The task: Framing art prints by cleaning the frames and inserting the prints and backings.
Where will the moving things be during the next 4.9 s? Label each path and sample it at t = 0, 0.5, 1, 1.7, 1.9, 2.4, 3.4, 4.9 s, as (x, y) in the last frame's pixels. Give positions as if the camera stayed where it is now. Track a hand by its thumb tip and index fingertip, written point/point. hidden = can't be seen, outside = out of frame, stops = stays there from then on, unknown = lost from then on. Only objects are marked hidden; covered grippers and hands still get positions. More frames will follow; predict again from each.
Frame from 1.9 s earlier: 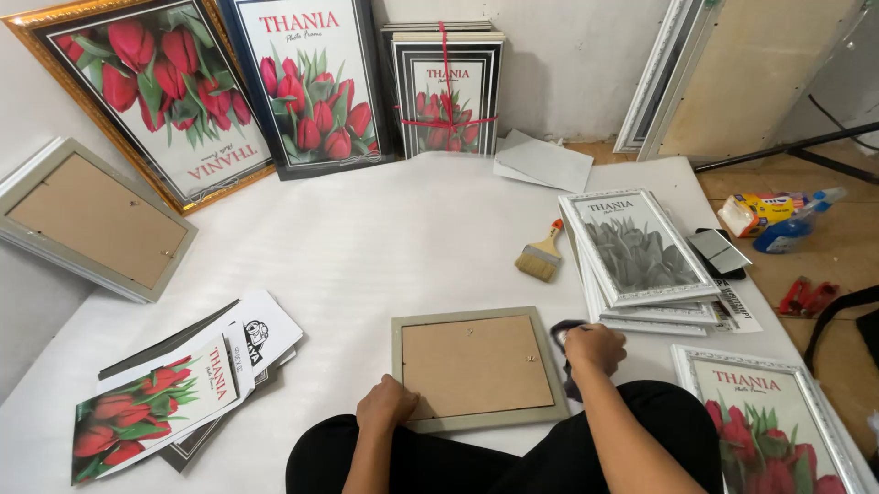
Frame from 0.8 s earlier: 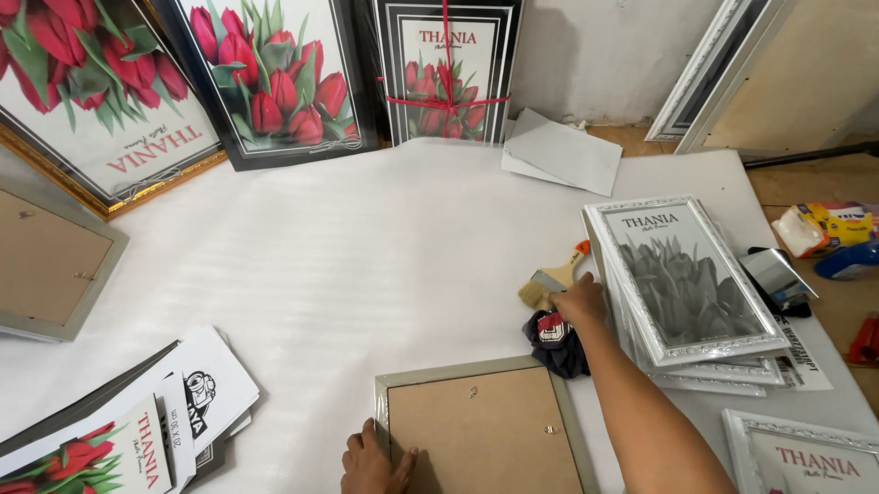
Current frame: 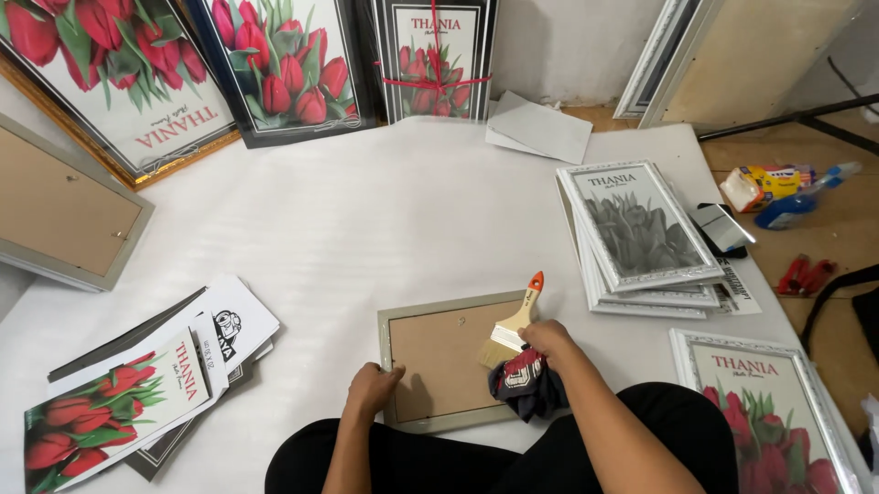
beige picture frame: (464, 362) (463, 365) (463, 366) (463, 365) (462, 362) (468, 406) (503, 491) (495, 483)
brown backing board: (463, 361) (462, 365) (463, 368) (462, 363) (461, 361) (468, 399) (501, 493) (487, 489)
paintbrush with orange-tipped handle: (514, 325) (538, 329) (585, 287) (548, 359) (552, 355) (594, 370) outside (442, 368)
dark printed cloth: (527, 383) (548, 410) (581, 391) (625, 404) stops
left hand: (400, 369)/(385, 383) (398, 363)/(380, 353) (394, 370)/(374, 356) (392, 365)/(375, 350) (389, 364)/(373, 347) (368, 417)/(344, 385) (391, 489)/outside (379, 455)/(358, 491)
right hand: (524, 334)/(529, 341) (550, 339)/(558, 345) (591, 308)/(596, 304) (541, 329)/(550, 339) (536, 327)/(548, 338) (601, 344)/(585, 369) outside (444, 392)/(442, 382)

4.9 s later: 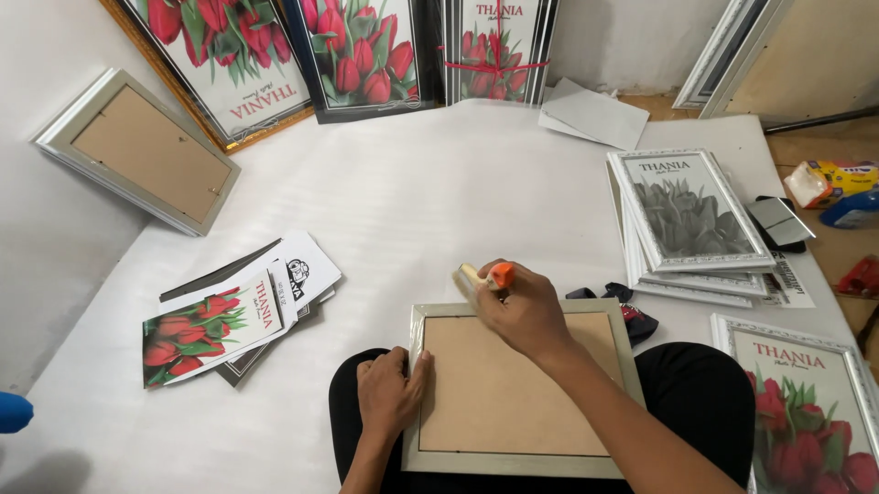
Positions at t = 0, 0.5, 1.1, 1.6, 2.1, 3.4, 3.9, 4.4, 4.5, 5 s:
paintbrush with orange-tipped handle: (483, 280) (583, 314) (505, 422) (639, 377) (490, 375) (616, 339) (510, 342) (692, 270) (664, 277) (626, 286)
left hand: (426, 353)/(408, 381) (438, 357)/(413, 376) (436, 358)/(410, 374) (438, 353)/(410, 364) (435, 355)/(411, 373) (437, 353)/(409, 364) stops
right hand: (485, 291)/(484, 284) (590, 306)/(584, 300) (513, 427)/(506, 415) (653, 373)/(646, 361) (493, 377)/(491, 363) (610, 344)/(621, 332) (518, 323)/(517, 328) (706, 254)/(697, 262) (677, 266)/(677, 269) (640, 282)/(637, 283)

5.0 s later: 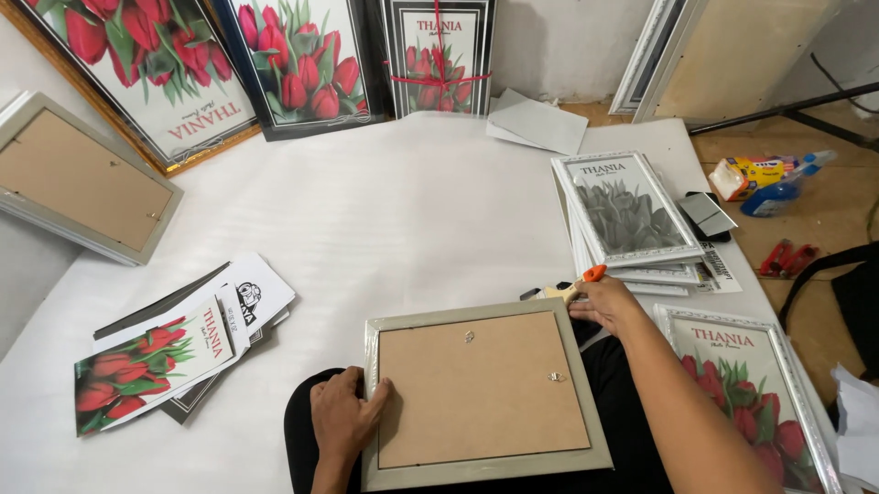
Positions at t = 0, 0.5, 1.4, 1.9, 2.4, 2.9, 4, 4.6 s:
brown backing board: (481, 390) (480, 391) (474, 393) (475, 389) (475, 392) (477, 388) (773, 298) (728, 416)
paintbrush with orange-tipped handle: (566, 290) (574, 294) (582, 311) stops
right hand: (578, 285)/(576, 286) (580, 285)/(584, 289) (537, 375)/(564, 358) (551, 362)/(562, 354) (553, 362)/(558, 355) (551, 350)/(557, 347) (773, 422)/(801, 397) (747, 461)/(756, 455)

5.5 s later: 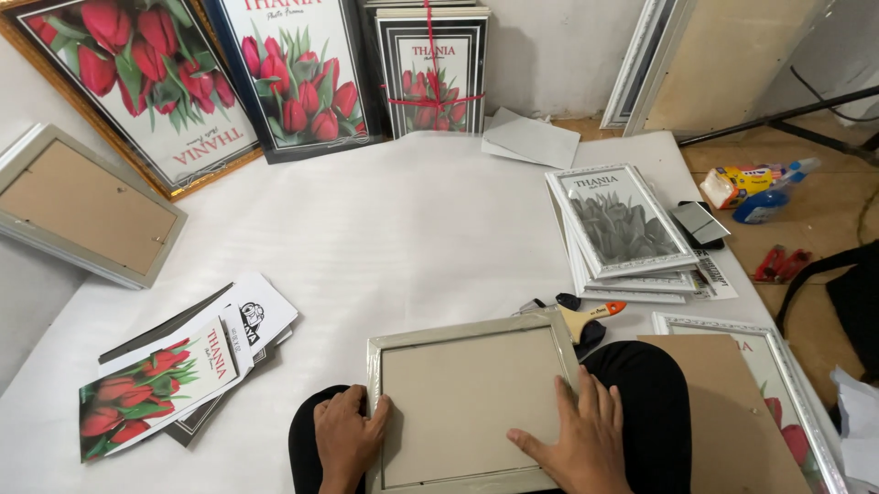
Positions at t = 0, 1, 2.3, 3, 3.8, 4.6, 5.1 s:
beige picture frame: (481, 405) (479, 402) (476, 407) (482, 407) (473, 422) (466, 413) (480, 411)
beige cardboard sheet: (478, 406) (476, 403) (477, 397) (491, 407) (471, 388) (555, 357) outside
left hand: (384, 397)/(369, 408) (383, 394)/(369, 404) (382, 398)/(368, 406) (385, 394)/(371, 407) (355, 406)/(371, 408) (377, 414)/(347, 383) (388, 407)/(361, 384)
right hand: (511, 431)/(561, 383) (496, 450)/(563, 393) (565, 444)/(544, 383) (577, 430)/(577, 412) (555, 420)/(546, 400) (630, 407)/(615, 400) outside

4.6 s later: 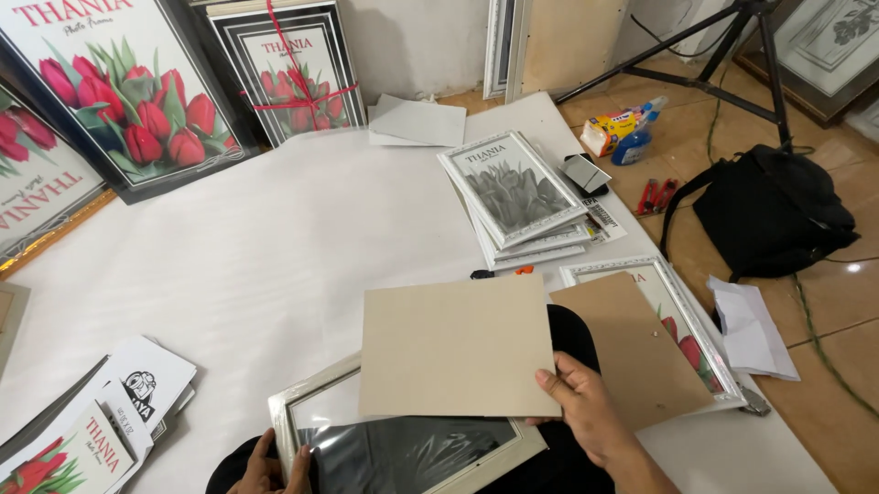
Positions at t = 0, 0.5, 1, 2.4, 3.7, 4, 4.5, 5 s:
beige picture frame: (401, 419) (410, 416) (408, 416) (415, 420) (400, 414) (406, 438) (398, 401) (408, 420)
beige cardboard sheet: (459, 349) (680, 415) hidden hidden hidden hidden hidden hidden
dark-bordered print with pale back: hidden hidden hidden (138, 445) (326, 414) (350, 381) (388, 448) (166, 493)
left hand: (304, 453)/(262, 432) (308, 446)/(273, 431) (303, 450)/(270, 433) (206, 431)/(172, 434) (315, 406)/(325, 388) (242, 480)/(250, 459) outside outside
right hand: (542, 372)/(529, 367) (747, 399)/(739, 393) (692, 365)/(702, 363) (462, 347)/(481, 330) (456, 347)/(474, 325) (473, 342)/(470, 323) (452, 343)/(473, 324) (453, 346)/(473, 326)

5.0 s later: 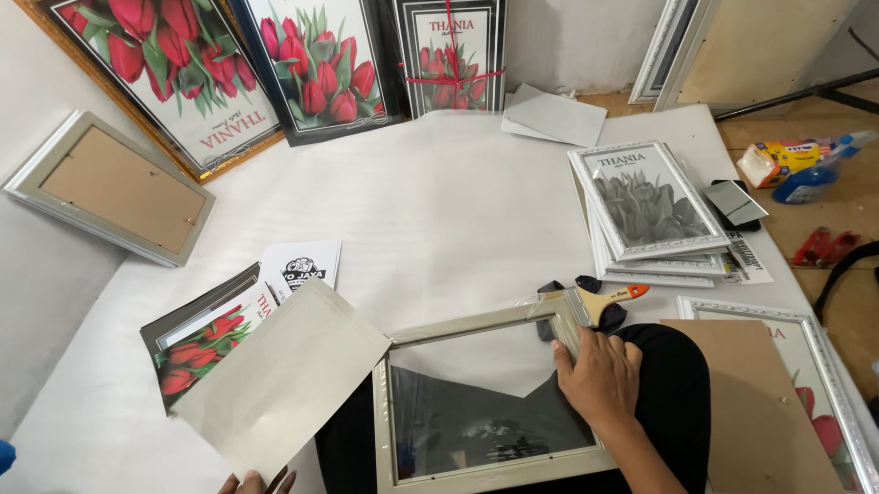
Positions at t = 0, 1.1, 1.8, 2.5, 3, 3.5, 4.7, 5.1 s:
paintbrush with orange-tipped handle: (599, 303) (599, 303) (599, 303) (589, 307) (593, 308) (616, 355) (609, 352) (548, 402)
dark-bordered print with pale back: (282, 381) hidden (311, 373) stops
right hand: (558, 345)/(582, 333) (558, 346)/(583, 337) (575, 307)/(593, 296) (644, 306)/(611, 280) (637, 312)/(639, 304) (652, 356)/(652, 337) (595, 361)/(592, 327) (542, 397)/(536, 375)

